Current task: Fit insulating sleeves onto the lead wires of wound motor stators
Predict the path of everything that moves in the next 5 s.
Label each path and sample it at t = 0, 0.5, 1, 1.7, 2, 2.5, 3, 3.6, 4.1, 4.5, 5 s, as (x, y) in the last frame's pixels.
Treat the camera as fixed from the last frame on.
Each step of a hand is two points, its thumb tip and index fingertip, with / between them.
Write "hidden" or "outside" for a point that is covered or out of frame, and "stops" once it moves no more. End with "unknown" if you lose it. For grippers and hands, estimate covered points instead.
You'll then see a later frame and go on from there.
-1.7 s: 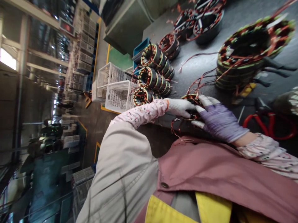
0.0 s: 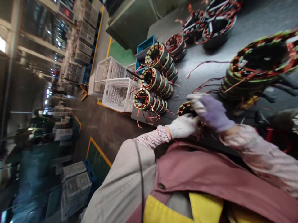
wound motor stator: (189, 111) (184, 80) (190, 85) (190, 85) (190, 85) (190, 85) (190, 85) hidden hidden hidden hidden
wound motor stator: hidden (193, 111) (194, 114) (194, 116) (196, 114) (195, 115) (185, 105) (190, 79) stops
left hand: (197, 129)/(197, 127) (191, 90)/(193, 89) (188, 95)/(189, 92) (204, 113)/(200, 114) (196, 125)/(196, 114) (195, 130)/(194, 124) unknown
right hand: (189, 103)/(186, 103) (234, 123)/(228, 109) (196, 107)/(197, 107) (199, 123)/(202, 114) (198, 124)/(200, 115) (211, 121)/(208, 112) (195, 117)/(189, 108) (201, 114)/(205, 111) (202, 113)/(200, 111) (201, 120)/(203, 113) (206, 124)/(208, 120)

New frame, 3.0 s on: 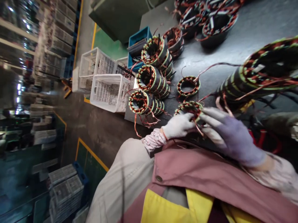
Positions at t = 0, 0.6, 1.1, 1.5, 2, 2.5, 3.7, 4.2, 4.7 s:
wound motor stator: (189, 113) (189, 82) (190, 83) (190, 83) (190, 83) (190, 83) (190, 83) (190, 83) hidden
wound motor stator: hidden (194, 119) (197, 117) (197, 121) (197, 121) (194, 118) (195, 120) (194, 120) (187, 76)
right hand: (200, 127)/(193, 116) (201, 120)/(204, 115) (202, 118)/(199, 115) (201, 125)/(202, 117) (207, 130)/(207, 124) (205, 130)/(205, 125) (218, 120)/(210, 115) (222, 118)/(214, 114) (220, 126)/(215, 121)

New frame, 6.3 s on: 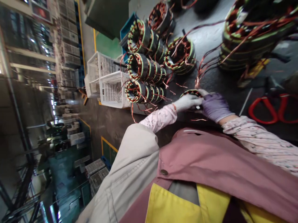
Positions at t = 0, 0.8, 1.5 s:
left hand: (197, 101)/(194, 104) (198, 108)/(195, 106) (189, 96)/(191, 90)
right hand: (195, 110)/(196, 101) (195, 108)/(197, 101) (183, 84)/(184, 83)

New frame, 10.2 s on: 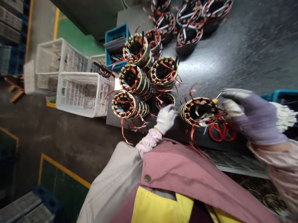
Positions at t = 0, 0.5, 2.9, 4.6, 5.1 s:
wound motor stator: (199, 111) (201, 114) (177, 104) hidden hidden
left hand: (177, 111)/(177, 109) (209, 105)/(200, 106) (189, 119)/(187, 114) (201, 116)/(196, 114) (196, 106)/(196, 103)
right hand: (217, 102)/(213, 96) (204, 120)/(205, 110) unknown

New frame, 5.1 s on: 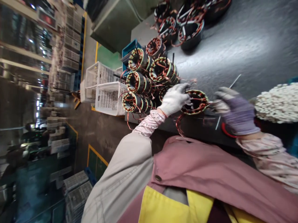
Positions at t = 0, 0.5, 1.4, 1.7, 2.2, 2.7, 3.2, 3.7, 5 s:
wound motor stator: (194, 102) (195, 102) (164, 94) stops
wound motor stator: hidden hidden (185, 102) (196, 102) (200, 105) (193, 103) (192, 102) (193, 102) (199, 96)
left hand: (192, 98)/(194, 96) (190, 97)/(194, 96) (182, 122)/(185, 122) (202, 99)/(203, 100) (208, 102)/(211, 101) (213, 104)/(215, 107) (185, 108)/(184, 105) (193, 110)/(191, 112) (181, 126)/(182, 122)
right hand: (212, 100)/(210, 94) (193, 92)/(190, 87) (182, 97)/(182, 90) (209, 103)/(211, 104) (211, 109)/(212, 107) (210, 110)/(211, 111) (189, 104)/(190, 105) (193, 114)/(196, 109) (190, 107)/(194, 105)

